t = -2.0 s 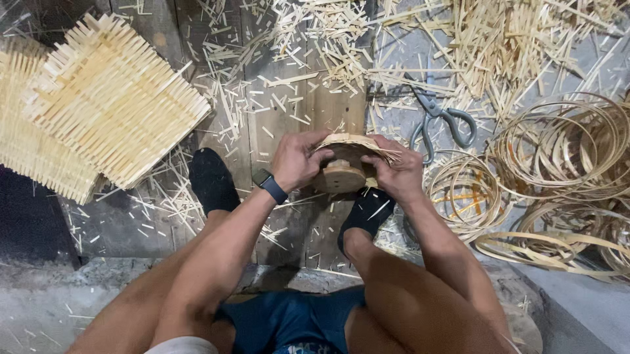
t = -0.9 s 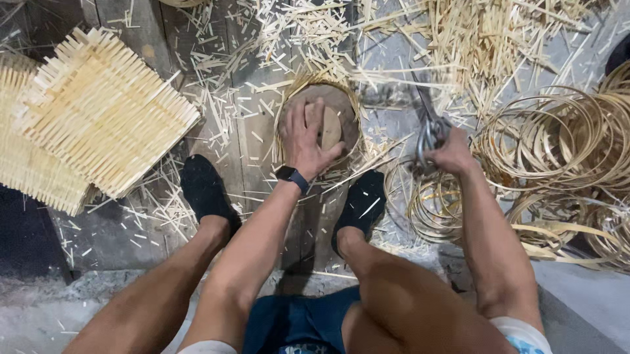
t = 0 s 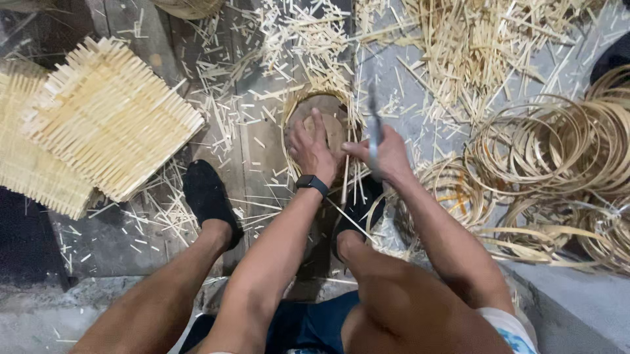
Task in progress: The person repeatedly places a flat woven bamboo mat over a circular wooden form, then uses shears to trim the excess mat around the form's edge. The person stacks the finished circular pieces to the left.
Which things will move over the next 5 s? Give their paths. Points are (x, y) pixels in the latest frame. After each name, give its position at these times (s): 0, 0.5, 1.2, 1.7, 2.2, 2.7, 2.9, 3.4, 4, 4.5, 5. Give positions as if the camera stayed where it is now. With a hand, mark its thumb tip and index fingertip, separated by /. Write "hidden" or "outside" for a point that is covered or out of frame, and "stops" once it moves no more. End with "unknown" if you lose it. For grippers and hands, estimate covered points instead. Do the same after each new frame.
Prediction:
large metal shears: (375, 136) (405, 144) (380, 115) (392, 119) (389, 117) (383, 117) (380, 116) (384, 117) (377, 116) (367, 113) (377, 112)
round wooden form: (321, 130) (327, 134) (331, 131) (328, 135) (328, 138) (331, 143) (327, 142) (324, 140) (320, 140) (329, 144) (321, 142)
round woven bamboo tray: (321, 132) (327, 135) (331, 132) (328, 134) (328, 137) (331, 141) (327, 140) (324, 140) (320, 140) (329, 144) (321, 142)
left hand: (343, 146)/(314, 106) (358, 140)/(313, 112) (354, 150)/(326, 107) (340, 163)/(345, 115) (352, 154)/(328, 106) (337, 174)/(353, 129) (334, 165)/(357, 127) (339, 170)/(349, 121) (345, 164)/(338, 113) (326, 178)/(350, 132) (330, 177)/(347, 131)
right hand: (351, 150)/(371, 140) (398, 164)/(424, 146) (388, 130)/(413, 127) (400, 125)/(418, 122) (397, 121)/(413, 115) (396, 130)/(420, 120) (399, 125)/(414, 120) (398, 122)/(412, 122) (391, 130)/(412, 119) (380, 127)/(405, 109) (382, 131)/(411, 117)

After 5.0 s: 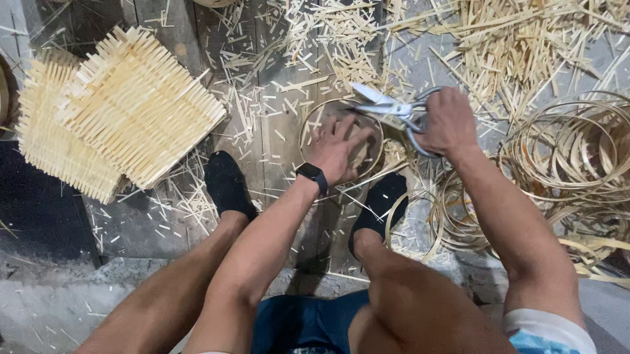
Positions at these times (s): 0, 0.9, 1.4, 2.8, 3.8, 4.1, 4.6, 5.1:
large metal shears: (403, 110) (466, 97) stops
round wooden form: (342, 141) (347, 144) (347, 144) (350, 130) (426, 145) (430, 147) (436, 151) (431, 152)
round woven bamboo tray: (342, 141) (347, 145) (347, 145) (348, 133) (323, 117) (323, 117) outside outside
left hand: (349, 178)/(369, 131) (352, 102)/(349, 96) (354, 103)/(346, 101) (325, 153)/(320, 151) (284, 151)/(276, 151) (303, 154)/(326, 139) outside outside
right hand: (406, 132)/(439, 117) (385, 136)/(388, 129) (380, 129)/(385, 128) (384, 145)/(395, 143) (441, 145)/(441, 140) (442, 154)/(440, 139) (448, 157)/(445, 140) (443, 159)/(442, 141)

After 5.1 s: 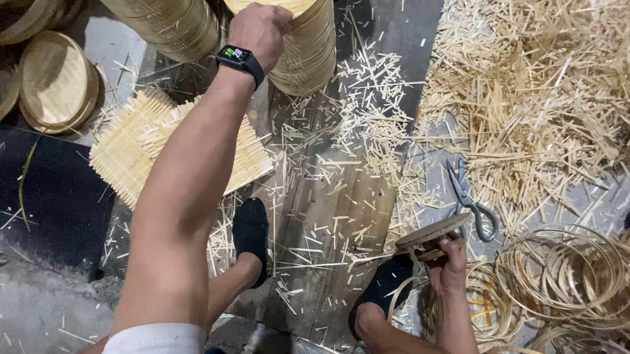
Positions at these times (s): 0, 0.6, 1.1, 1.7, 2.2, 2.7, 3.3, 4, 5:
round wooden form: (434, 237) (355, 195) (351, 189) hidden hidden hidden hidden hidden hidden
round woven bamboo tray: (274, 4) (275, 20) hidden hidden hidden hidden hidden hidden hidden
woven bamboo mat: (231, 152) (231, 152) (205, 145) (346, 197) (354, 196) stops
thin bamboo hoop: (415, 305) (415, 305) (415, 305) (415, 305) (415, 305) (415, 305) (426, 240) (385, 232) (368, 201)
left hand: (272, 26)/(285, 26) (330, 192)/(324, 179) (237, 183)/(228, 160) (340, 238)/(354, 218) (319, 191)/(312, 188) (308, 179)/(282, 162) (392, 205)/(398, 200) (364, 178)/(363, 192) (328, 172)/(329, 173)
right hand: (445, 243)/(445, 229) (389, 209)/(373, 210) (390, 223)/(381, 224) (398, 204)/(392, 205) (388, 209)/(393, 209) (430, 253)/(430, 236) (478, 217)/(480, 213) (439, 208)/(442, 232) (418, 200)/(421, 190)

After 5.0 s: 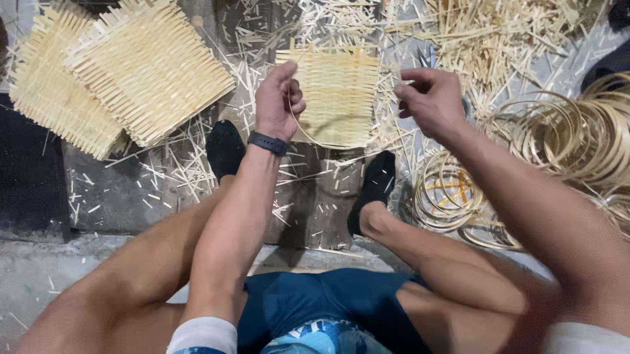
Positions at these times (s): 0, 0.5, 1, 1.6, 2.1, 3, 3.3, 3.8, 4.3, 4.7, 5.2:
woven bamboo mat: (330, 96) (330, 96) (330, 96) (330, 96) (330, 96) (326, 86) (323, 81) (324, 80) (328, 87) (336, 104) (339, 108)
thin bamboo hoop: (343, 103) (327, 107) (327, 104) (329, 109) (334, 98) (331, 105) stops
left hand: (292, 69)/(293, 71) (287, 104)/(281, 98) (289, 98)/(285, 96) (289, 101)/(285, 99) (328, 59)/(327, 50) (326, 56)/(324, 51) (317, 53)/(314, 52) (322, 52)/(318, 53) (322, 47)/(314, 65) (344, 89)/(331, 70) (325, 138)/(335, 127)
right hand: (398, 88)/(400, 77) (367, 103)/(370, 97) (368, 99)/(370, 98) (369, 102)/(370, 101) (315, 133)/(327, 95) (338, 60)/(335, 48) (337, 61)/(334, 44) (334, 57)/(333, 55) (346, 46)/(347, 59) (476, 103)/(481, 98) (444, 164)/(437, 164)

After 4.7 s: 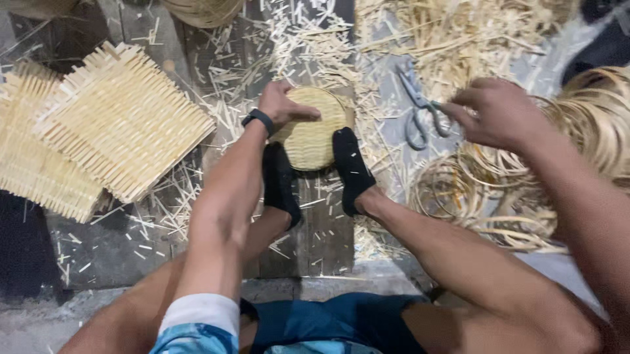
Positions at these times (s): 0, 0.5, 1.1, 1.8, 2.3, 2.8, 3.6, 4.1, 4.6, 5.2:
large metal shears: (419, 103) (419, 103) (419, 103) (418, 110) (364, 124) (365, 115) (365, 110) (364, 110) (361, 109) (366, 112)
woven bamboo mat: (312, 128) (317, 129) (319, 127) (311, 117) (315, 118) (321, 118) (325, 120) (323, 124) (317, 126) (314, 126)
left hand: (321, 111)/(308, 94) (311, 159)/(319, 148) (338, 113)/(307, 79) (336, 148)/(293, 105) (342, 139)/(305, 100) (340, 146)/(315, 100) (338, 151)/(332, 102) (325, 163)/(337, 113) (329, 161)/(329, 108) (316, 166)/(329, 118)
right hand: (452, 111)/(457, 105) (432, 173)/(426, 174) (396, 131)/(390, 134) (414, 134)/(429, 121) (366, 138)/(384, 126) (380, 129)/(395, 123) (381, 127)/(396, 113) (380, 121)/(394, 107) (375, 122)/(387, 104) (380, 117)/(392, 110)

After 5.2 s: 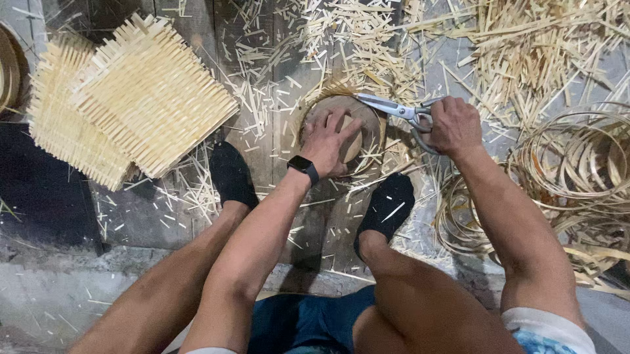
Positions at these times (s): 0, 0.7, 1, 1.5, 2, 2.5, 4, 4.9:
large metal shears: (407, 113) (394, 109) (407, 114) (402, 114) (413, 112) (441, 98) (462, 99) (462, 99)
round wooden form: (342, 135) (345, 134) (344, 137) (340, 137) (344, 142) (345, 142) (351, 144) (367, 140)
woven bamboo mat: (342, 134) (345, 134) (344, 137) (340, 137) (344, 142) (345, 142) (352, 147) (354, 125)
thin bamboo hoop: (342, 136) (345, 136) (344, 138) (340, 139) (344, 143) (345, 143) (352, 147) (357, 128)
left hand: (341, 172)/(361, 123) (357, 162)/(352, 110) (347, 172)/(360, 117) (363, 158)/(351, 108) (347, 175)/(367, 125) (345, 180)/(370, 130) (316, 140)/(312, 138) (346, 155)/(338, 128)
right hand: (421, 121)/(438, 114) (407, 128)/(429, 112) (419, 126)/(440, 114) (411, 124)/(436, 109) (424, 126)/(447, 112) (436, 125)/(463, 123) (391, 153)/(391, 152) (360, 152)/(389, 129)

